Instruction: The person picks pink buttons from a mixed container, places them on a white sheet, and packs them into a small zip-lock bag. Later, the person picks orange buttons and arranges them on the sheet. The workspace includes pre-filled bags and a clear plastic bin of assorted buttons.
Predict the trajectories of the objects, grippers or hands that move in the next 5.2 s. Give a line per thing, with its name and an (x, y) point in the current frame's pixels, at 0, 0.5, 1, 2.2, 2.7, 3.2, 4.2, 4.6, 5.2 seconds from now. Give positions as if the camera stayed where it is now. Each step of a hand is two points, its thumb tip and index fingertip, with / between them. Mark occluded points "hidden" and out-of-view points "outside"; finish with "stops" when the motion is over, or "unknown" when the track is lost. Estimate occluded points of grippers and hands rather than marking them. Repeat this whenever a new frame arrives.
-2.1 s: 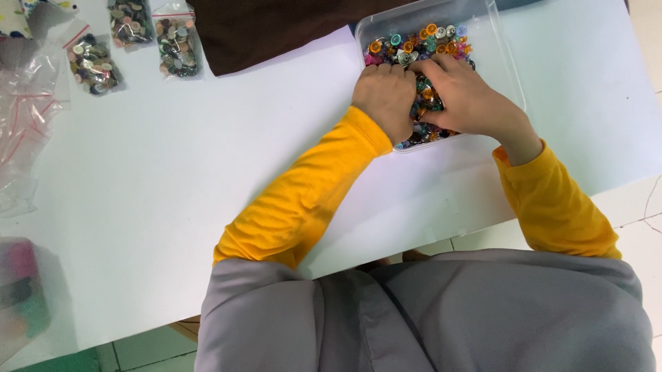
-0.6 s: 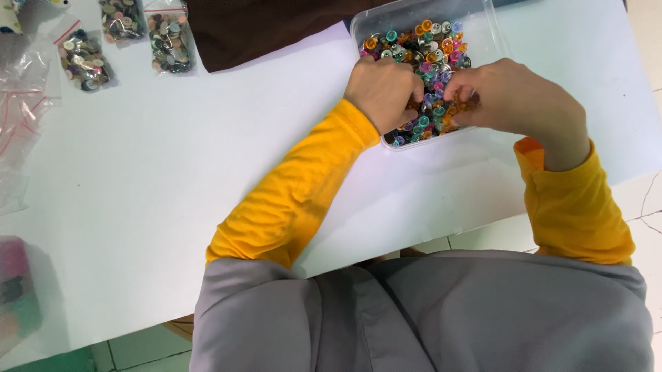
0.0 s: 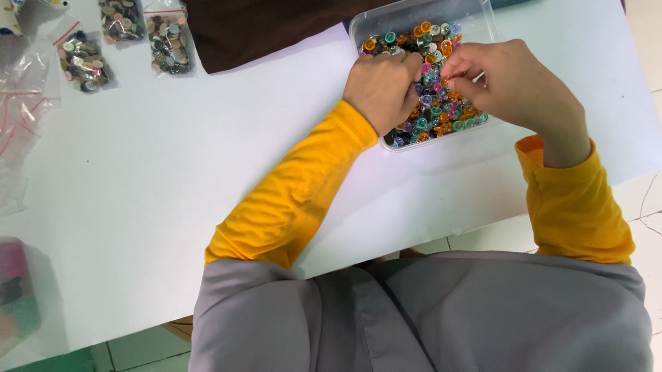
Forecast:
orange button: hidden hidden (431, 68) (253, 120) (237, 129) stops
orange button: (447, 83) (437, 83) hidden (276, 124) (282, 113) stops
left hand: (407, 89)/(411, 79) (426, 75)/(428, 62) (424, 74)/(428, 62) (260, 129)/(257, 115) (245, 139)/(241, 122) (250, 136)/(247, 116) (343, 120)/(347, 101) (406, 109)/(411, 91) (396, 82)/(408, 63)
right hand: (454, 83)/(446, 79) (441, 77)/(435, 64) (437, 77)/(432, 55) (279, 129)/(272, 122) (283, 118)/(275, 112) (279, 121)/(271, 111) (404, 106)/(395, 78) (438, 120)/(425, 81) (421, 120)/(413, 100)

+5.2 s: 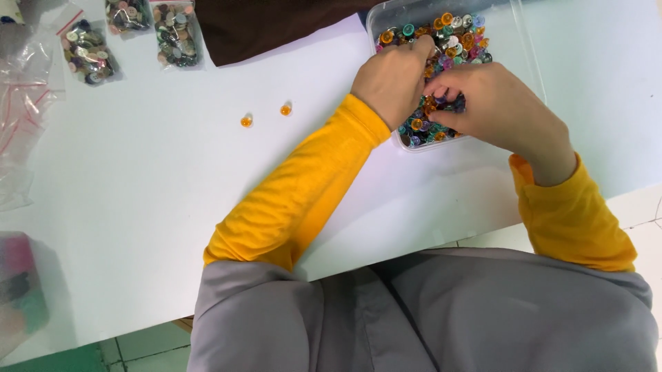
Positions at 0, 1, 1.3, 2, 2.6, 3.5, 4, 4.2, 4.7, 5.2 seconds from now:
orange button: hidden hidden (205, 102) (170, 139) (173, 141) (171, 145) stops
orange button: hidden (417, 77) (311, 104) (217, 132) (213, 134) (206, 134) stops
left hand: (408, 77)/(422, 57) (348, 56)/(358, 52) (208, 107)/(209, 97) (176, 149)/(174, 135) (178, 148)/(176, 136) (176, 155)/(174, 133) (158, 132)/(156, 114) (311, 124)/(316, 105) (417, 111)/(432, 68) (424, 103)/(424, 82)
right hand: (434, 118)/(427, 97) (418, 87)/(423, 75) (306, 115)/(294, 109) (210, 141)/(214, 130) (215, 138)/(209, 134) (211, 134)/(203, 123) (274, 105)/(273, 89) (371, 99)/(377, 74) (454, 104)/(444, 80) (458, 86)/(454, 86)

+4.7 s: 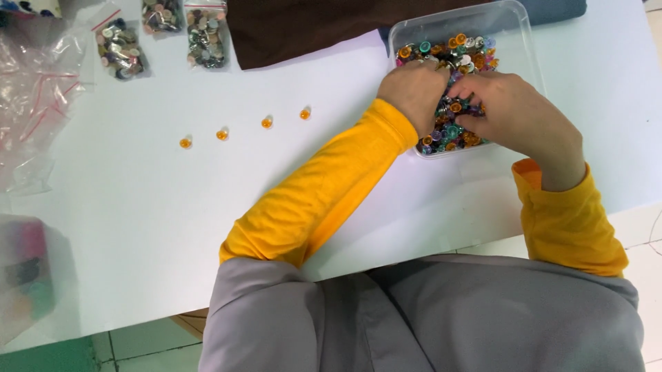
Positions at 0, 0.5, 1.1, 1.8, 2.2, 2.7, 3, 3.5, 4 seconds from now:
orange button: hidden hidden hidden hidden (310, 117) (275, 139) (277, 132) stops
orange button: hidden hidden hidden (467, 68) (367, 125) (334, 123) (316, 121) stops
left hand: (425, 124)/(441, 85) (432, 117)/(433, 98) (432, 83)/(434, 93) (451, 80)/(447, 73) (314, 124)/(307, 116) (280, 144)/(274, 132) (277, 138)/(263, 112) (279, 135)/(274, 113) (279, 137)/(271, 113)
right hand: (461, 119)/(453, 96) (466, 102)/(462, 103) (462, 98)/(467, 99) (464, 75)/(459, 68) (360, 132)/(361, 127) (315, 132)/(313, 111) (311, 126)/(307, 105) (310, 120)/(307, 108) (306, 122)/(307, 106)

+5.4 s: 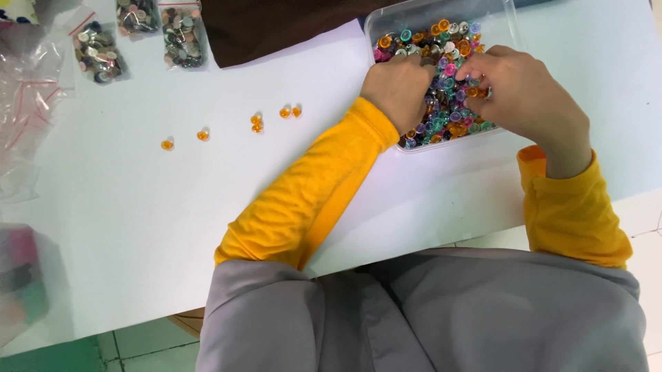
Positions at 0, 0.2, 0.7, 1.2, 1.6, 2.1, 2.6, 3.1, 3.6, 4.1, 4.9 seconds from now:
orange button: hidden hidden (477, 73) (444, 71) (434, 72) (420, 74) (174, 134) (156, 151) (169, 155) (179, 149) (179, 150)
orange button: hidden hidden hidden hidden hidden (441, 71) (284, 117) (216, 143) (220, 138) (223, 132) (231, 133)
left hand: (419, 99)/(424, 81) (420, 99)/(422, 84) (409, 87)/(428, 62) (445, 76)/(448, 66) (424, 96)/(439, 73) (417, 86)/(428, 73) (180, 143)/(173, 126) (158, 159)/(156, 149) (177, 160)/(163, 131) (187, 151)/(181, 135) (188, 156)/(168, 130)
right hand: (471, 101)/(463, 77) (469, 94)/(460, 79) (479, 76)/(472, 63) (444, 77)/(450, 69) (483, 107)/(464, 92) (446, 74)/(435, 69) (285, 122)/(273, 115) (223, 145)/(207, 135) (210, 146)/(196, 134) (226, 137)/(221, 130) (220, 128)/(211, 112)

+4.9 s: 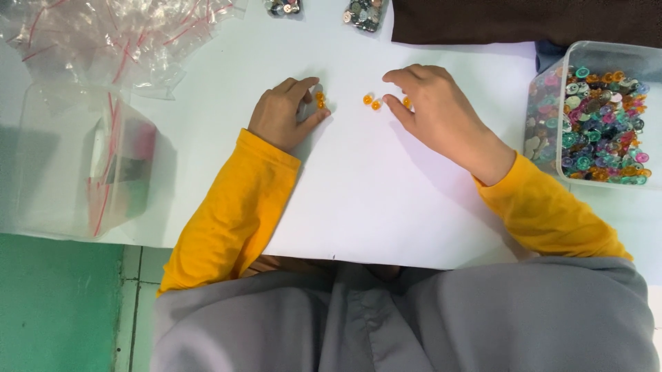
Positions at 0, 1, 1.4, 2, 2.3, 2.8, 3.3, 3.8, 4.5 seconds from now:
orange button: hidden hidden hidden (635, 119) (643, 115) (632, 120) (615, 102) (367, 100) (305, 100)
orange button: hidden hidden hidden hidden (619, 126) (622, 124) hidden hidden (294, 106)
left hand: (326, 113)/(318, 82) (546, 166)/(569, 140) (541, 133)/(572, 126) (595, 137)/(626, 110) (606, 124)/(639, 103) (613, 125)/(640, 115) (625, 106)/(622, 106) (363, 105)/(359, 100) (296, 110)/(294, 105)
right hand: (387, 98)/(386, 80) (614, 173)/(611, 145) (606, 159)/(604, 151) (641, 127)/(636, 116) outside/(645, 111) (642, 127)/(642, 118) (613, 107)/(642, 95) (371, 106)/(365, 101) (299, 103)/(301, 101)

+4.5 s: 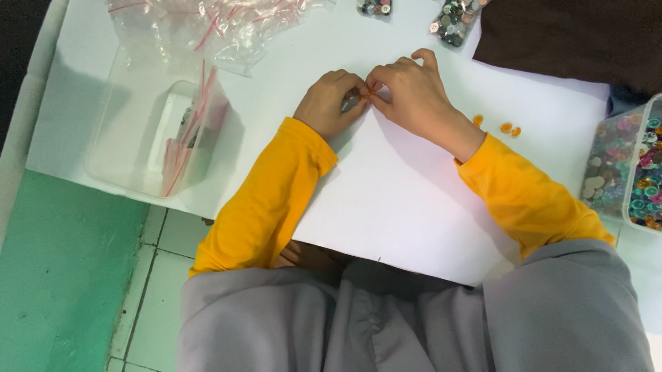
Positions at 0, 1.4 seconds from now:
left hand: (366, 101)/(365, 96) (279, 77)/(285, 77)
right hand: (370, 94)/(371, 93) (303, 64)/(299, 72)

